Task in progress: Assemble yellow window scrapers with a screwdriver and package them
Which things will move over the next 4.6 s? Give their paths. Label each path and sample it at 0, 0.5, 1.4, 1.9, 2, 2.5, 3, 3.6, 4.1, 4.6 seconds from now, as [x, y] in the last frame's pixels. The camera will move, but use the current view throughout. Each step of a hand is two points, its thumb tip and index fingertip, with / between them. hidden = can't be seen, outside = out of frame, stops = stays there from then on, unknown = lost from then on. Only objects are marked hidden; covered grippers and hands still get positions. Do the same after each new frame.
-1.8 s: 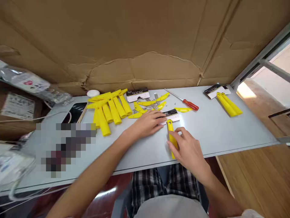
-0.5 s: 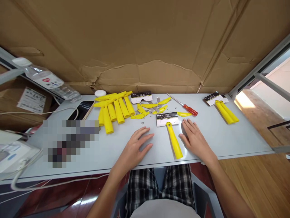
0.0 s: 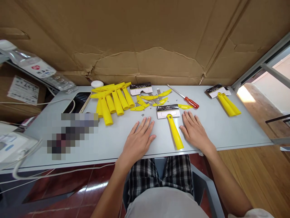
yellow scraper with card sleeve: [173, 125] [173, 125] [172, 127] [218, 106] [224, 101] [225, 100] [229, 101] stops
left hand: [153, 135]/[156, 122] [152, 133]/[152, 120] [153, 135]/[153, 120] [153, 136]/[153, 119] [153, 136]/[153, 119] [152, 136]/[152, 119] [153, 135]/[152, 120] [154, 135]/[152, 121] [154, 134]/[152, 122] [150, 131]/[149, 123]
right hand: [181, 127]/[181, 115] [181, 127]/[182, 116] [171, 126]/[167, 118] [215, 104]/[212, 94] [222, 101]/[218, 92] [222, 99]/[220, 93] [189, 120]/[185, 110] [177, 127]/[172, 118] [175, 128]/[172, 114] [173, 128]/[171, 118]

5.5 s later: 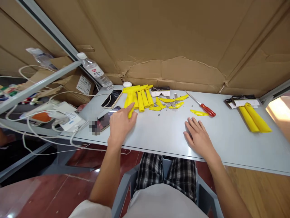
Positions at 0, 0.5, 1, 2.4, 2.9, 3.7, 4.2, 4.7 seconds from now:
yellow T-shaped scraper handle: [130, 102] [177, 128] stops
metal scraper blade: hidden hidden hidden hidden hidden [176, 101] [176, 110] [177, 111]
curved yellow clamp plate: [177, 106] [177, 106] [177, 106] [177, 106] [177, 106] [184, 106] [187, 106] [187, 106]
left hand: [134, 112]/[133, 106] [178, 142]/[178, 133] [166, 123]/[166, 116] [155, 106]/[156, 106] [160, 110]/[161, 110] [161, 109]/[162, 110] [166, 111]/[167, 106] [168, 112]/[168, 110]
right hand: [186, 132]/[185, 123] [186, 132]/[185, 123] [186, 132]/[185, 123] [192, 106]/[189, 104] [175, 106]/[178, 106] [185, 103]/[182, 102] [184, 113]/[187, 112] [184, 112]/[185, 111]

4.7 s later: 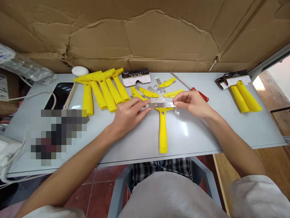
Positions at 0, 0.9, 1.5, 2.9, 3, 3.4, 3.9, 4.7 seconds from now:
left hand: [150, 108]/[150, 103] [152, 107]/[153, 103] [151, 109]/[154, 106] [142, 131]/[142, 120] stops
right hand: [171, 106]/[173, 103] [169, 112]/[167, 108] [171, 109]/[167, 108] [176, 128]/[174, 112] [175, 130]/[174, 112] [176, 129]/[173, 114] [177, 128]/[174, 114] [177, 128]/[174, 119]

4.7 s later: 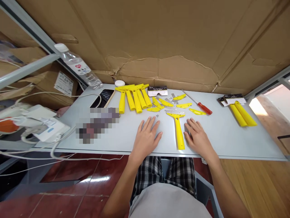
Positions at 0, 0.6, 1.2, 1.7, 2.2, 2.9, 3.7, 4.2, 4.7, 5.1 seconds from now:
curved yellow clamp plate: [198, 112] [196, 111] [197, 115] [201, 112] [182, 103] [176, 107] [184, 103] [184, 103] [184, 102] [186, 104]
left hand: [160, 132]/[160, 122] [160, 132]/[160, 122] [160, 132]/[160, 122] [161, 129]/[162, 124] [184, 112]/[181, 111] [169, 109]/[172, 105] [169, 114]/[174, 109] [171, 120]/[176, 117] [171, 120]/[175, 118] [170, 117]/[173, 114]
right hand: [186, 132]/[184, 125] [194, 111]/[192, 106] [195, 108]/[188, 104] [193, 105]/[192, 101] [187, 97]/[186, 94] [184, 109]/[182, 107] [191, 106]/[189, 105] [192, 106]/[189, 105] stops

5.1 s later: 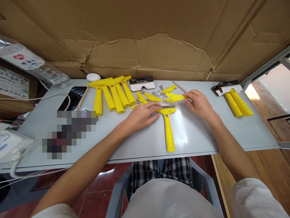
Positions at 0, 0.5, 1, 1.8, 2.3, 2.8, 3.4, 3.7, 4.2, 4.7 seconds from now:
curved yellow clamp plate: [176, 97] [174, 98] [171, 102] [171, 102] [175, 102] [177, 103] [165, 108] stops
left hand: [158, 114]/[162, 110] [157, 113]/[160, 108] [157, 111]/[160, 112] [156, 112]/[158, 111] [155, 112]/[157, 111] [151, 107]/[153, 108] [158, 112]/[161, 106] [156, 112]/[159, 112] [156, 109]/[158, 110] [157, 109]/[159, 110]
right hand: [185, 99]/[181, 97] [173, 113]/[170, 108] [175, 110]/[171, 112] [175, 111]/[171, 111] [181, 106]/[179, 102] [182, 105]/[181, 105] [172, 110]/[169, 107] [170, 112]/[168, 109] [172, 110]/[167, 109] [172, 109]/[169, 110]

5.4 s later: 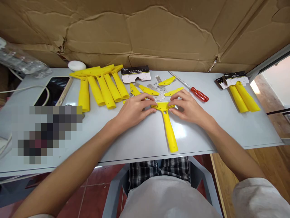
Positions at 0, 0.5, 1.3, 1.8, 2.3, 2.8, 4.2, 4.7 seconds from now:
left hand: [155, 109]/[157, 106] [154, 108]/[156, 108] [153, 108]/[153, 102] [152, 106]/[155, 106] [90, 119]/[89, 112] [98, 128]/[100, 121] [140, 130]/[140, 114] [140, 130]/[139, 115]
right hand: [170, 109]/[167, 108] [169, 109]/[166, 111] [172, 108]/[169, 102] [173, 106]/[170, 103] [174, 107]/[170, 101] [190, 118]/[186, 110] [183, 124]/[182, 111] [182, 124]/[181, 111]

